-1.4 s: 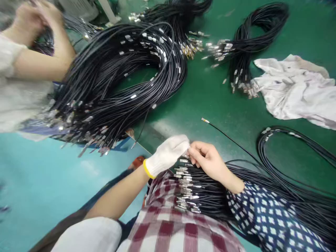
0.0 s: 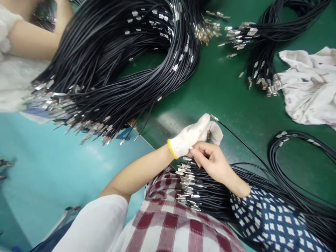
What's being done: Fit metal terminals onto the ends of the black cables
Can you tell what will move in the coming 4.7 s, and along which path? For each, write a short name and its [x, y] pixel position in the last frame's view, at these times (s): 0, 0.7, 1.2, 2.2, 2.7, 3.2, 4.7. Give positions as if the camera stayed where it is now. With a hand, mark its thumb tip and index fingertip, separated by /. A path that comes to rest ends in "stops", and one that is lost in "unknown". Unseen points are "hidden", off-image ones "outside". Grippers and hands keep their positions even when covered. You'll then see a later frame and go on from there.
black cable with metal terminal: [234, 168] [242, 173] hidden hidden hidden hidden hidden
black cable with metal terminal: [251, 150] [251, 150] [256, 160] [248, 164] [247, 164] [248, 165] [240, 161]
left hand: [209, 112]/[218, 138] [195, 103]/[207, 129] [201, 128]/[204, 134] [203, 136]/[206, 141] [205, 138]/[208, 138] [207, 140]/[207, 140] [219, 97]/[225, 121]
right hand: [191, 149]/[193, 159] [191, 156]/[185, 159] [229, 141]/[230, 145] [207, 145]/[205, 154] [207, 146]/[209, 157] [207, 146]/[210, 159] [201, 143]/[203, 153]

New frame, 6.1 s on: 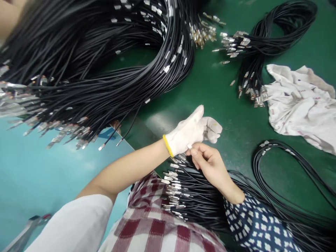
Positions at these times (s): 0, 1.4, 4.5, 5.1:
long bundle of black cables: [216, 206] [216, 206] outside hidden
black cable with metal terminal: [230, 173] [233, 180] hidden hidden
left hand: [202, 100]/[218, 130] [225, 132]/[218, 142] [221, 190]/[232, 179] [224, 245]/[259, 232]
right hand: [190, 148]/[190, 159] [191, 146]/[194, 155] [254, 224]/[251, 221] outside

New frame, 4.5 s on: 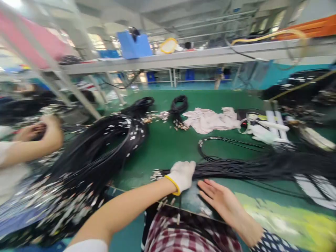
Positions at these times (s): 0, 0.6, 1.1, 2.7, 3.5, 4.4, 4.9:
long bundle of black cables: [257, 169] [264, 193] [295, 180] [302, 113] [268, 173] [242, 168] [234, 168]
left hand: [188, 179]/[193, 170] [183, 192]/[201, 177] [201, 184]/[220, 165] [193, 165]/[199, 209] [193, 165]/[192, 157] [159, 165]/[159, 167] [154, 185]/[155, 189]
right hand: [209, 182]/[206, 181] [294, 211]/[248, 171] outside unknown

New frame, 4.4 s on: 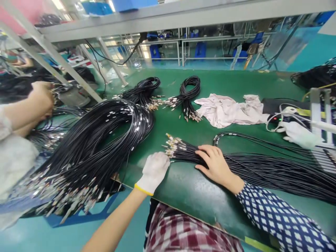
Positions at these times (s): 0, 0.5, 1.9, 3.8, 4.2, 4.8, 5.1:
long bundle of black cables: [262, 170] [245, 167] stops
black cable with metal terminal: hidden [212, 182] [199, 181] [196, 181] [197, 182] [197, 180] [193, 179]
left hand: [166, 162]/[166, 164] [162, 190]/[164, 193] [168, 186]/[168, 195] [171, 153]/[188, 167] unknown
right hand: [197, 165]/[196, 154] [178, 191]/[176, 194] [168, 187]/[174, 200] [167, 187]/[171, 201] [167, 188]/[171, 201] [170, 184]/[171, 195] [168, 184]/[171, 195]

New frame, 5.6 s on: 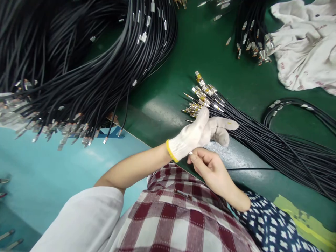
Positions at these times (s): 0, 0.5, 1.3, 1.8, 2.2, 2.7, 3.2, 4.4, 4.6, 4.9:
black cable with metal terminal: [242, 169] [242, 168] [251, 182] [251, 182] [251, 182] [251, 182] [251, 182] [251, 182] hidden hidden
black cable with metal terminal: hidden hidden [233, 148] [244, 167] [241, 171] [243, 177] [244, 176] [223, 176] hidden hidden
black cable with metal terminal: hidden hidden hidden hidden hidden hidden hidden [241, 154] [251, 163] [243, 169]
left hand: [207, 102]/[236, 128] [209, 103]/[234, 129] [173, 135]/[177, 141] [178, 149]/[181, 160] [179, 148]/[180, 159] [184, 147]/[176, 161] [184, 149]/[176, 161] [177, 135]/[183, 143] [178, 138]/[177, 153] [176, 141]/[173, 155]
right hand: [189, 153]/[190, 165] [189, 154]/[186, 165] [219, 142]/[216, 142] [188, 152]/[187, 158] [186, 155]/[188, 167] [181, 157]/[185, 169] [184, 155]/[186, 169] [224, 147]/[222, 148] [198, 152]/[195, 151] [182, 150]/[185, 160]

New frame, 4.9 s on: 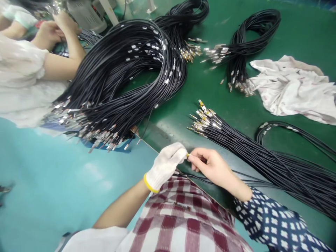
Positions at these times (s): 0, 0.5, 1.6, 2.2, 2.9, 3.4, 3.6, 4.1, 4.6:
black cable with metal terminal: [236, 173] [236, 171] [240, 174] [237, 175] [236, 179] [235, 179] [235, 179] [238, 180] [238, 179]
left hand: [183, 149]/[181, 161] [183, 149]/[184, 158] [185, 147]/[189, 157] [185, 150]/[185, 159] [184, 149]/[184, 159] [185, 149]/[183, 159] [185, 150]/[184, 159] [188, 151]/[183, 160] [191, 153]/[186, 162]
right hand: [188, 157]/[190, 166] [193, 156]/[192, 163] [197, 156]/[196, 165] [192, 154]/[191, 164] [191, 154]/[192, 164] [191, 155]/[192, 165] [190, 154]/[192, 166] [189, 155]/[191, 166] [190, 158]/[191, 168]

